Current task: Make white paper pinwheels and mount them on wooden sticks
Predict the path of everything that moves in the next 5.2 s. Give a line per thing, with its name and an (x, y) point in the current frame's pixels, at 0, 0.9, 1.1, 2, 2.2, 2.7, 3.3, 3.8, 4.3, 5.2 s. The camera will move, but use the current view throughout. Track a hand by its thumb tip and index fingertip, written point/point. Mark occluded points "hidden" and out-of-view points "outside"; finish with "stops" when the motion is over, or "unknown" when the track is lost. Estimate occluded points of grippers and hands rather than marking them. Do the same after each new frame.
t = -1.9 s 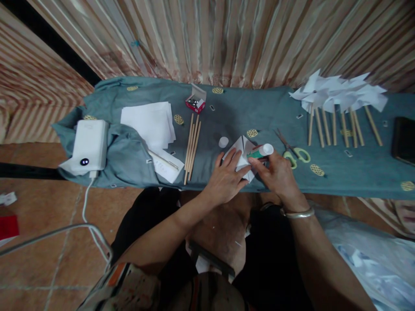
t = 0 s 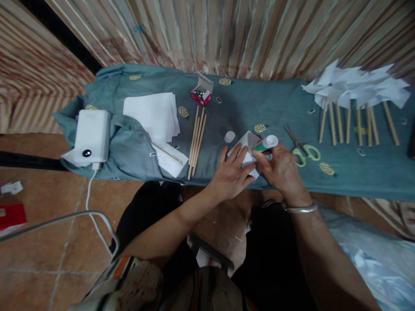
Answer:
green and white glue stick: (265, 145) (265, 147) (263, 146) (295, 140) (299, 141) (310, 144) (295, 149) (281, 152) (263, 152) (226, 134)
white glue stick cap: (230, 136) (230, 136) (230, 136) (230, 136) (235, 137) (250, 137) (261, 147) (258, 151) (242, 154) (211, 138)
white pinwheel paper: (248, 154) (248, 154) (248, 154) (252, 154) (257, 156) stops
left hand: (253, 178)/(254, 167) (253, 179)/(254, 167) (253, 179)/(253, 167) (253, 177)/(259, 158) (239, 151)/(244, 133) (254, 138)/(251, 133) (268, 152)/(260, 144) (262, 159)/(258, 147) (252, 161)/(252, 150) (248, 174)/(253, 167)
right hand: (254, 152)/(258, 149) (254, 155)/(257, 151) (252, 154)/(255, 152) (283, 138)/(284, 142) (294, 138)/(289, 145) (318, 139)/(306, 143) (299, 149)/(293, 149) (284, 151)/(280, 155) (267, 149)/(262, 153) (267, 170)/(257, 159)

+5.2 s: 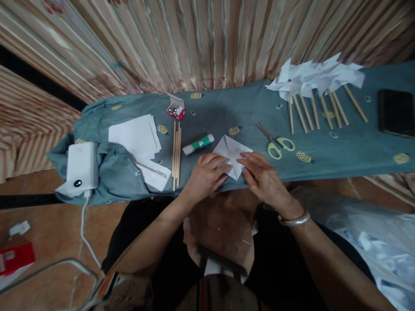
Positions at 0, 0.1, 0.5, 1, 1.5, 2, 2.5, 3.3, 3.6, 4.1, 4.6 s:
white pinwheel paper: (231, 156) (231, 157) (232, 158) (228, 158) (228, 158) (228, 158) (228, 157) (230, 160) (223, 158) stops
left hand: (228, 177)/(232, 169) (230, 176)/(232, 172) (228, 174)/(232, 173) (228, 176)/(232, 169) (229, 176)/(234, 173) (229, 172)/(233, 172) (228, 172)/(232, 173) (227, 174)/(233, 172) (212, 164)/(219, 166) (228, 182)/(229, 175) (224, 176)/(222, 177)
right hand: (244, 170)/(234, 161) (245, 171)/(234, 162) (243, 172)/(236, 165) (235, 169)/(234, 171) (236, 169)/(233, 170) (235, 169)/(233, 170) (237, 168)/(230, 164) (242, 168)/(234, 155) (242, 165)/(236, 157) (238, 170)/(233, 166) (248, 166)/(240, 162)

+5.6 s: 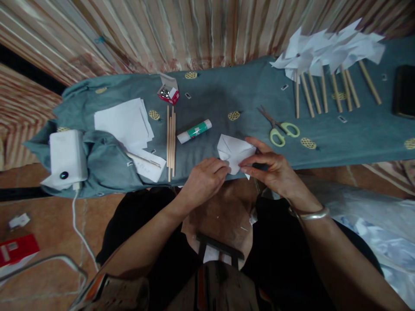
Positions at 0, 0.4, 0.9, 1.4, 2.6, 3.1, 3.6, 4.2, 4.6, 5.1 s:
white pinwheel paper: (234, 155) (234, 154) (234, 152) (235, 152) (234, 151) (233, 151) (233, 150) (230, 149) (226, 150) (231, 154)
left hand: (226, 174)/(230, 172) (230, 176)/(239, 168) (234, 174)/(238, 169) (234, 172)/(237, 169) (233, 171)/(237, 167) (233, 172)/(237, 168) (233, 173)/(235, 169) (214, 156)/(220, 155) (230, 170)/(231, 164) (227, 169)/(227, 170)
right hand: (241, 169)/(239, 167) (243, 164)/(241, 165) (242, 163)/(240, 164) (241, 161)/(240, 164) (241, 162)/(238, 162) (240, 162)/(231, 160) (238, 167)/(227, 159) (250, 158)/(241, 149) (246, 162)/(237, 153) (244, 167)/(240, 161)

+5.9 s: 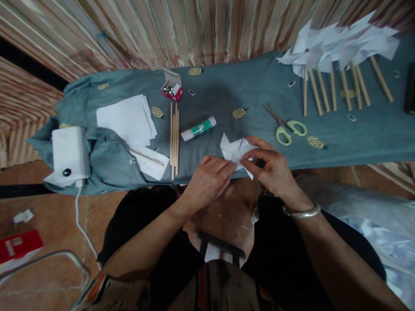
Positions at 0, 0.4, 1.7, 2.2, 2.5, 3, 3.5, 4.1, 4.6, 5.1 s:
left hand: (230, 173)/(236, 168) (233, 175)/(237, 170) (233, 176)/(237, 171) (233, 174)/(237, 172) (233, 174)/(237, 172) (234, 172)/(235, 169) (221, 159)/(225, 158) (232, 170)/(233, 167) (223, 168)/(227, 166) (227, 171)/(231, 166)
right hand: (242, 161)/(241, 162) (242, 160)/(239, 161) (242, 161)/(238, 159) (242, 160)/(236, 157) (244, 164)/(234, 159) (240, 167)/(231, 160) (254, 163)/(243, 147) (245, 167)/(240, 156) (247, 167)/(244, 161) (246, 163)/(242, 163)

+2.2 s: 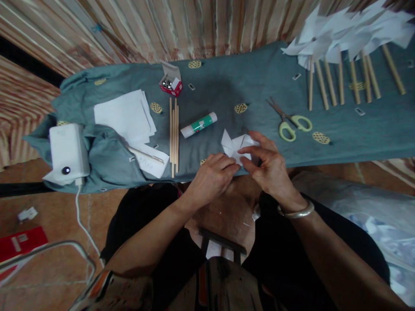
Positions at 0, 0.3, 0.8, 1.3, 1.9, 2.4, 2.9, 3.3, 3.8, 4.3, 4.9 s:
left hand: (235, 172)/(239, 169) (235, 172)/(239, 169) (236, 169)/(236, 166) (222, 156)/(226, 154) (233, 167)/(235, 164) (224, 165)/(228, 163) (229, 169)/(233, 163) (231, 173)/(239, 165) (233, 170)/(239, 165) stops
right hand: (244, 157)/(238, 154) (245, 161)/(236, 156) (242, 164)/(233, 157) (256, 160)/(245, 144) (247, 164)/(242, 152) (249, 164)/(245, 158) (248, 160)/(244, 160) (241, 155)/(240, 157) stops

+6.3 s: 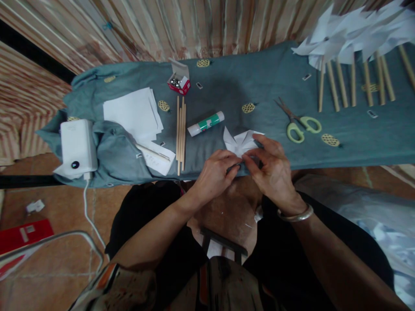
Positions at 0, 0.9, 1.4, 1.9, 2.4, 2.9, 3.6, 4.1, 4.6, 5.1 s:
left hand: (239, 166)/(245, 163) (236, 165)/(244, 163) (236, 165)/(244, 164) (235, 165)/(244, 164) (235, 166)/(244, 163) (228, 157)/(235, 154) (225, 144)/(219, 139) (230, 147)/(225, 141) (237, 149)/(233, 137) (236, 147)/(232, 135)
right hand: (245, 157)/(243, 158) (245, 158)/(242, 158) (246, 159)/(240, 158) (246, 160)/(234, 145) (246, 162)/(236, 152) (245, 168)/(233, 151) (246, 156)/(234, 152) (245, 160)/(232, 155) (233, 171)/(230, 146) (248, 163)/(249, 135)

